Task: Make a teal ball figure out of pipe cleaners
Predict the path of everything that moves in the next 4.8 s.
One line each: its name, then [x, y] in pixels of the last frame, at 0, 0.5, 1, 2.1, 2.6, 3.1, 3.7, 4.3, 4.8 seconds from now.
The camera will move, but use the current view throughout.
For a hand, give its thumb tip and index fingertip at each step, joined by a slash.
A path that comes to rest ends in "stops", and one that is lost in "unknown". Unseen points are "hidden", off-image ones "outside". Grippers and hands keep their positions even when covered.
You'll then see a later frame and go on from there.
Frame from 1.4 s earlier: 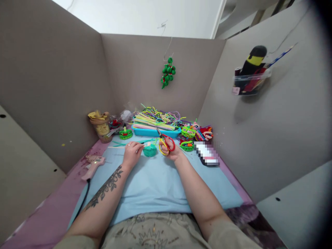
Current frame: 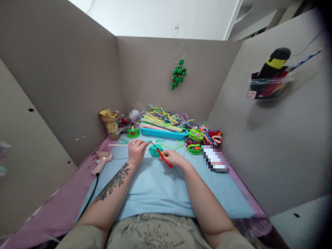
red and yellow scissors: [162, 156] [163, 155] [158, 154] [179, 149] stops
white pipe cleaner: [126, 145] [127, 142] [124, 142] [133, 145] [136, 145] [140, 149] [136, 145] [138, 153] [136, 152]
left hand: [148, 145]/[149, 144] [147, 145]/[148, 145] [144, 143]/[144, 144] [153, 148]/[153, 149] [155, 150]/[156, 150] [156, 149]/[158, 149] [154, 149]/[156, 150] [157, 150]/[158, 150] [155, 149]/[156, 150]
right hand: [159, 160]/[162, 162] [159, 159]/[162, 161] [154, 156]/[158, 160] [167, 146]/[164, 146] [158, 149]/[158, 150] [161, 145]/[161, 147] [160, 149]/[158, 149] [161, 144]/[161, 147] [161, 147]/[160, 145]

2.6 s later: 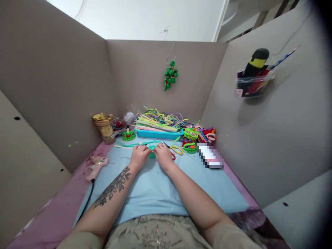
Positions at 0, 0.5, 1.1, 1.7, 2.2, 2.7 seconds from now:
white pipe cleaner: [131, 148] [136, 151] [131, 148] [134, 156] stops

